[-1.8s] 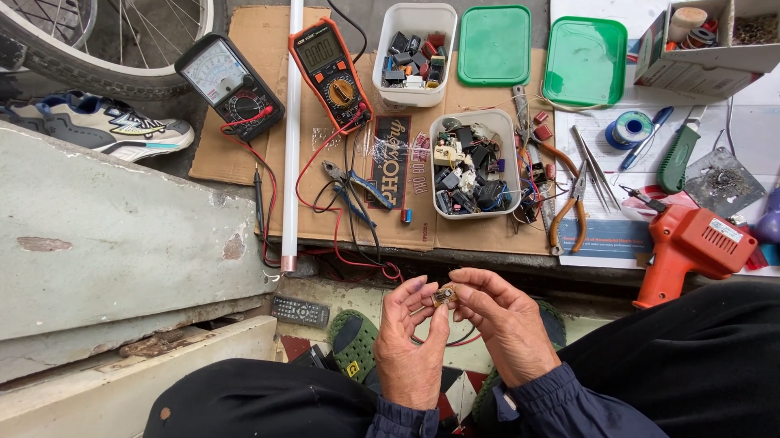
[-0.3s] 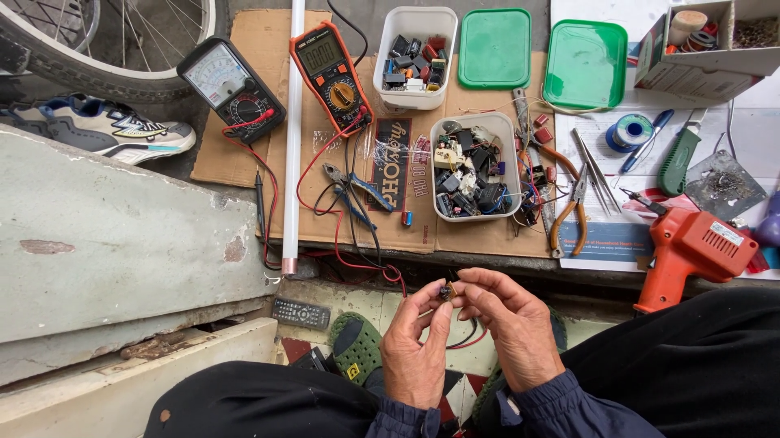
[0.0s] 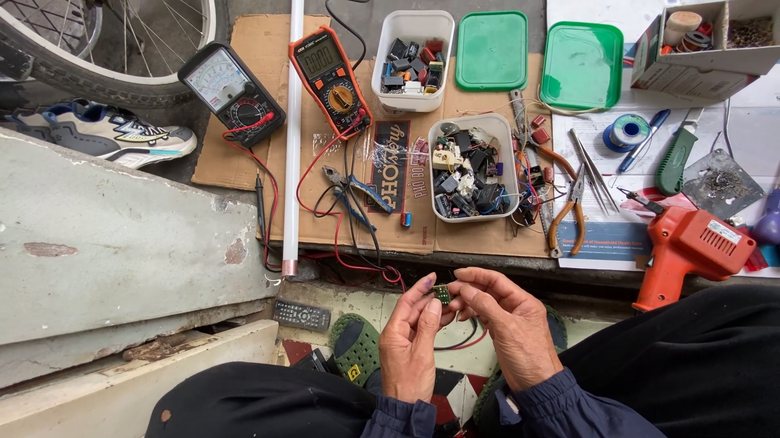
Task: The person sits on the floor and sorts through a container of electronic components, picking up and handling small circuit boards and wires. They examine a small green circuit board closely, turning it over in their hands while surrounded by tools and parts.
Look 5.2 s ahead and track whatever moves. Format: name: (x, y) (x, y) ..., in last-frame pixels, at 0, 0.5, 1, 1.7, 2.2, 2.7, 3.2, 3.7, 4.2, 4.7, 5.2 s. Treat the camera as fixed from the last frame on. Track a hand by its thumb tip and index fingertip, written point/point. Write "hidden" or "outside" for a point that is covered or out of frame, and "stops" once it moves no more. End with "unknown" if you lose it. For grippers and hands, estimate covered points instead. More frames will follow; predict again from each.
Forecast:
left hand: (434, 304)/(432, 278) (439, 306)/(437, 286) (443, 308)/(440, 288) (439, 306)/(440, 286) (433, 304)/(439, 285) (433, 305)/(436, 286) (436, 307)/(436, 285) (445, 313)/(431, 284) (443, 309)/(436, 294) (435, 309)/(438, 296) (436, 311)/(424, 282)
right hand: (463, 289)/(456, 275) (454, 293)/(448, 284) (455, 294)/(449, 288) (454, 295)/(450, 290) (453, 296)/(447, 291) (450, 297)/(444, 293) (448, 297)/(443, 293) (454, 292)/(451, 295) (457, 291)/(456, 296) (456, 287)/(452, 293) (455, 291)/(449, 281)

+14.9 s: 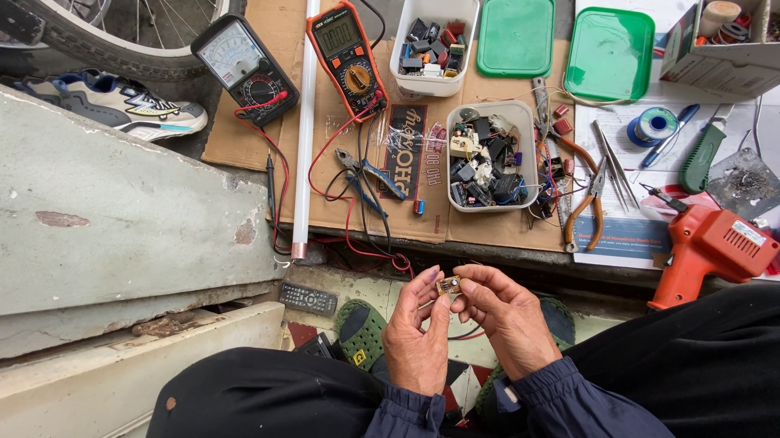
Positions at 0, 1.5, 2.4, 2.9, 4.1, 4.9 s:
left hand: (446, 299)/(436, 271) (446, 298)/(435, 270) (442, 294)/(444, 276) (440, 292)/(443, 277) (439, 291)/(441, 276) (448, 284)/(452, 275)

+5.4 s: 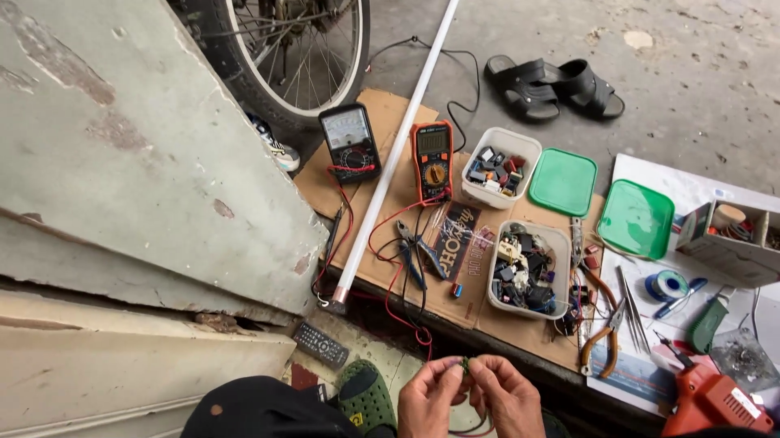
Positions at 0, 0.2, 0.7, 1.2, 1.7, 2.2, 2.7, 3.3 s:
left hand: (458, 366)/(464, 361) (445, 359)/(451, 347) (459, 368)/(458, 355) stops

